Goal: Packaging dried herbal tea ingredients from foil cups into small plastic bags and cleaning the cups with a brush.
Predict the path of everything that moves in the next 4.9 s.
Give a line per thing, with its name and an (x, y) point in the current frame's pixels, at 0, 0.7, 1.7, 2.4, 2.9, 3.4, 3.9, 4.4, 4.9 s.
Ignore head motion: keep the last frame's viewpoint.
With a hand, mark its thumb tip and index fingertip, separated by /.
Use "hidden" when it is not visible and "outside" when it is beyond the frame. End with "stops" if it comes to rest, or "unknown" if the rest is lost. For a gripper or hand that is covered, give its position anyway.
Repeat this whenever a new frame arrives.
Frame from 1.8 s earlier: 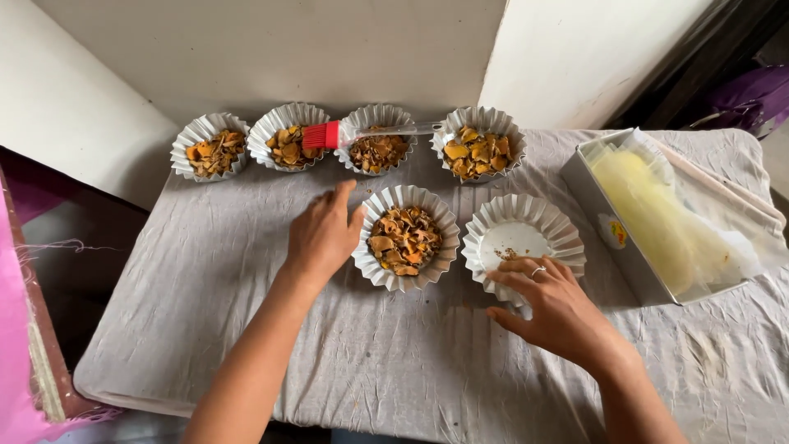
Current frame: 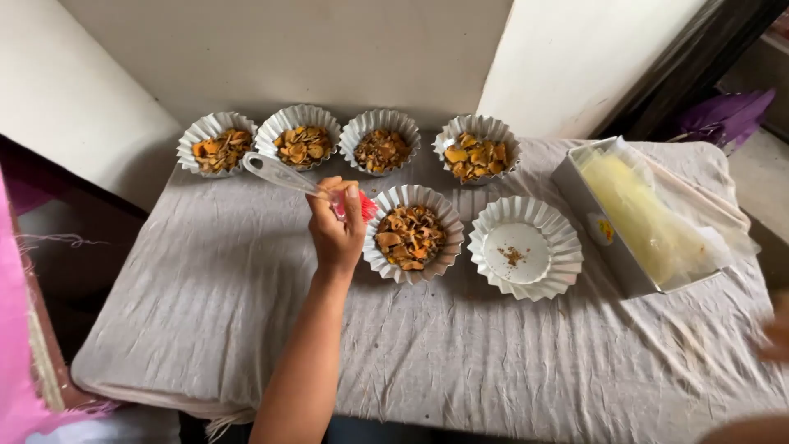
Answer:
red silicone brush with clear handle: (311, 186) (321, 199) (385, 242) (348, 218) (365, 224) (316, 213) (330, 210) stops
dried orange root slice: (387, 239) hidden (462, 219) (517, 256) stops
left hand: (351, 191)/(340, 184) (354, 190)/(337, 171) (422, 222)/(418, 206) (386, 200)/(377, 184) (408, 220)/(404, 208) (361, 196)/(357, 186) (376, 197)/(371, 190) stops

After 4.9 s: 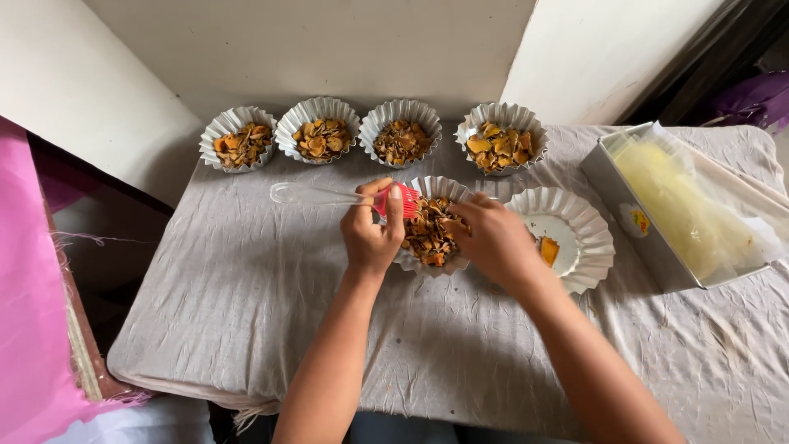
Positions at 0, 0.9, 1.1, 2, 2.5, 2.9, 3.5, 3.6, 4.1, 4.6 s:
red silicone brush with clear handle: (348, 199) (345, 186) (349, 189) (366, 189) (347, 189) (346, 189) (346, 201) (379, 197) (344, 187) (336, 188)
left hand: (396, 189)/(393, 184) (394, 186)/(391, 180) (397, 187)/(392, 178) (416, 193)/(415, 186) (396, 186)/(391, 177) (395, 185)/(390, 177) (408, 194)/(404, 184) (427, 198)/(425, 189) (395, 185)/(391, 178) (388, 182)/(381, 175)
right hand: (449, 228)/(451, 213) (503, 215)/(504, 202) (523, 236)/(529, 208) (452, 202)/(454, 207) (519, 225)/(536, 210) (446, 227)/(447, 217) (460, 197)/(455, 189) (458, 197)/(454, 189) (531, 224)/(544, 204) (422, 229)/(427, 219)

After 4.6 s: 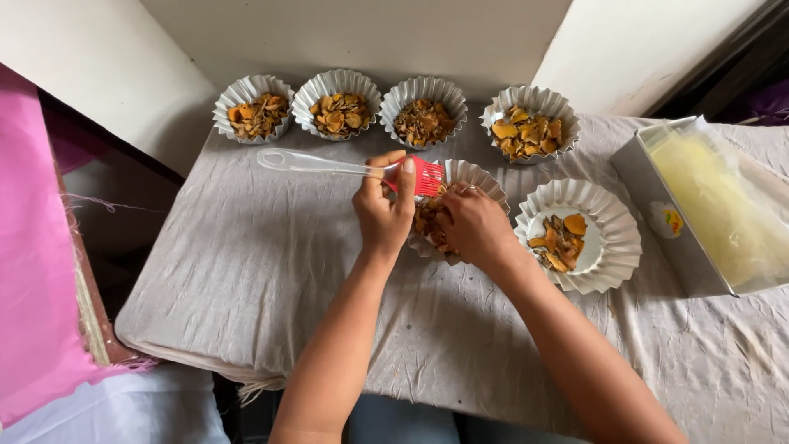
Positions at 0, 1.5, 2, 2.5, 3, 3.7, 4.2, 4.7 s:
red silicone brush with clear handle: (353, 168) (377, 177) (379, 168) (372, 169) (410, 176) (346, 170) (350, 167) (349, 165)
broad dried orange root slice: hidden hidden (450, 212) (469, 201) (487, 190) (572, 252) stops
left hand: (408, 166)/(401, 158) (435, 177)/(430, 167) (431, 174)/(424, 163) (425, 169)/(418, 161) (450, 179)/(445, 169) (399, 159)/(393, 149) (406, 163)/(399, 154) (408, 164)/(404, 160)
right hand: (437, 216)/(443, 207) (470, 198)/(466, 181) (575, 212)/(570, 188) (451, 214)/(450, 205) (492, 184)/(498, 182) (419, 218)/(421, 196) (448, 205)/(445, 196) (471, 187)/(474, 175)

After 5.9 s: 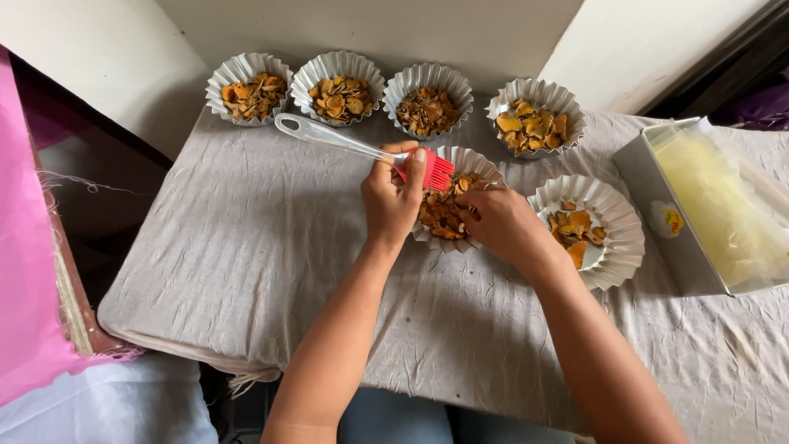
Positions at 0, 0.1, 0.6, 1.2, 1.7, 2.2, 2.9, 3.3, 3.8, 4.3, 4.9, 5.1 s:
red silicone brush with clear handle: (366, 149) (366, 147) (362, 154) (378, 149) (370, 151) (374, 171) (376, 164) (382, 168) (399, 165) (367, 159) (374, 157) (403, 164)
left hand: (420, 156)/(414, 150) (420, 155)/(414, 149) (420, 157)/(415, 152) (426, 160)/(419, 154) (421, 159)/(416, 155) (435, 170)/(432, 160) (429, 163)/(425, 156) (441, 169)/(437, 160) (446, 170)/(443, 166) (419, 158)/(414, 152) (430, 162)/(426, 154) (453, 171)/(450, 165)
right hand: (463, 214)/(460, 206) (467, 207)/(463, 198) (505, 187)/(500, 174) (509, 246)/(518, 227) (475, 200)/(471, 199) (483, 189)/(476, 186) (461, 212)/(463, 201) (477, 187)/(474, 185) (502, 197)/(497, 195) (482, 207)/(480, 192) (464, 201)/(466, 195) (484, 193)/(484, 189)

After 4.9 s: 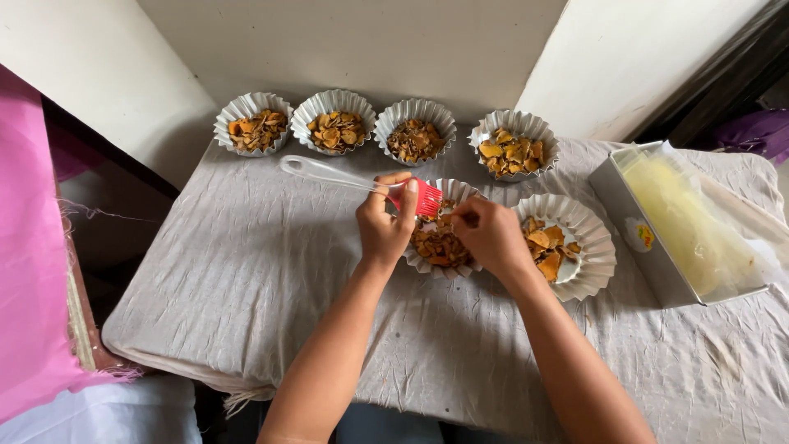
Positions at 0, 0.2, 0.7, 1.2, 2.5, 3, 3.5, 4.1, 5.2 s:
red silicone brush with clear handle: (364, 183) (390, 188) (380, 182) (375, 183) (379, 182) (382, 175) (372, 174) stops
left hand: (415, 186)/(412, 179) (436, 193)/(433, 188) (430, 190)/(425, 184) (423, 188)/(419, 182) (426, 187)/(421, 180) (425, 186)/(421, 184) (416, 184)/(415, 181) stops
right hand: (451, 222)/(453, 217) (467, 213)/(467, 210) (477, 231)/(480, 219) (454, 223)/(455, 216) (449, 255)/(453, 236) (453, 228)/(450, 213) (466, 211)/(463, 200) (523, 205)/(525, 188) (453, 223)/(452, 216)

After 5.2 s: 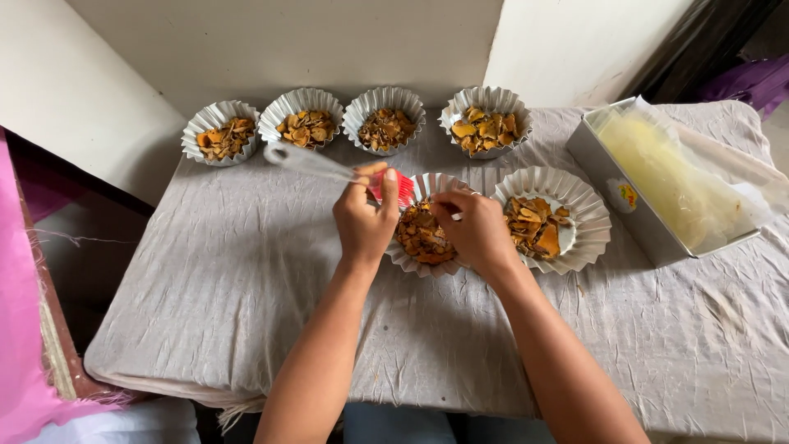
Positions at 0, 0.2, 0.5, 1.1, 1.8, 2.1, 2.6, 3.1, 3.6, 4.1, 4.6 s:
red silicone brush with clear handle: (341, 171) (328, 190) (346, 175) (338, 175) (346, 175) (344, 175) (356, 172) (356, 171) (369, 181) (353, 172) (346, 170)
left hand: (389, 174)/(387, 171) (387, 180)/(385, 174) (400, 181)/(399, 178) (389, 176)/(388, 172) (395, 180)/(391, 176) (396, 178)/(396, 175) (402, 181)/(399, 177) (402, 182)/(399, 179) (420, 188)/(418, 181) (403, 179)/(398, 174) (395, 176)/(392, 171)
right hand: (432, 212)/(430, 205) (437, 196)/(436, 185) (442, 190)/(439, 178) (537, 198)/(535, 192) (429, 230)/(430, 220) (434, 205)/(435, 194) (519, 195)/(533, 193) (427, 244)/(430, 234) (446, 206)/(439, 197) (501, 213)/(506, 195) (420, 233)/(425, 229)

